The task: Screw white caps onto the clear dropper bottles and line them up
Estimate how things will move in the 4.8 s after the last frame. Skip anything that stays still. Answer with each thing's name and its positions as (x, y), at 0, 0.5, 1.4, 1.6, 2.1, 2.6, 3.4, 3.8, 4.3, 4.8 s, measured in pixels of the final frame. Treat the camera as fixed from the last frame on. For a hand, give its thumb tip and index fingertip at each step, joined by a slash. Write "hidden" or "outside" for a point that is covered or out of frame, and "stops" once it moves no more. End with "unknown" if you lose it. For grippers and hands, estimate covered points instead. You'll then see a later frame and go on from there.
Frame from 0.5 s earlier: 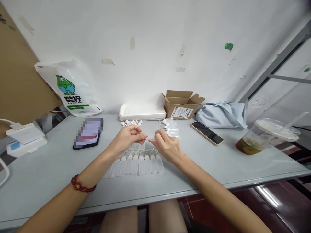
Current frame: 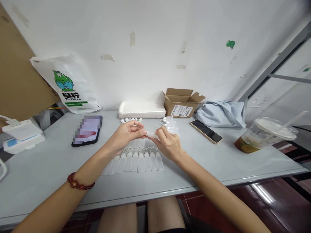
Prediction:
left hand: (148, 132)/(143, 128) (147, 132)/(144, 128) (150, 131)/(146, 142) (151, 135)/(150, 136) (152, 133)/(151, 136) (150, 133)/(149, 137) (151, 133)/(147, 142) (148, 129)/(147, 136) (150, 131)/(146, 141) (150, 132)/(148, 138)
right hand: (150, 135)/(158, 138) (150, 137)/(157, 138) (151, 136)/(156, 137) (151, 136)/(156, 136) (152, 134)/(156, 133) (149, 137)/(153, 134) (151, 135)/(152, 133) (155, 130)/(154, 128) (156, 127)/(161, 136) (154, 130)/(154, 133)

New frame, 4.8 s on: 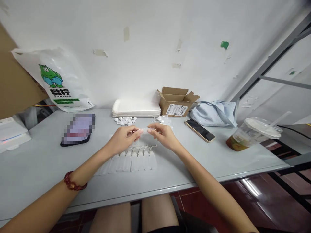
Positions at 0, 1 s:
clear dropper bottle with white cap: (145, 131) (163, 116)
left hand: (143, 131)/(141, 137) (119, 121)/(121, 122)
right hand: (148, 129)/(148, 132) (168, 114)/(166, 113)

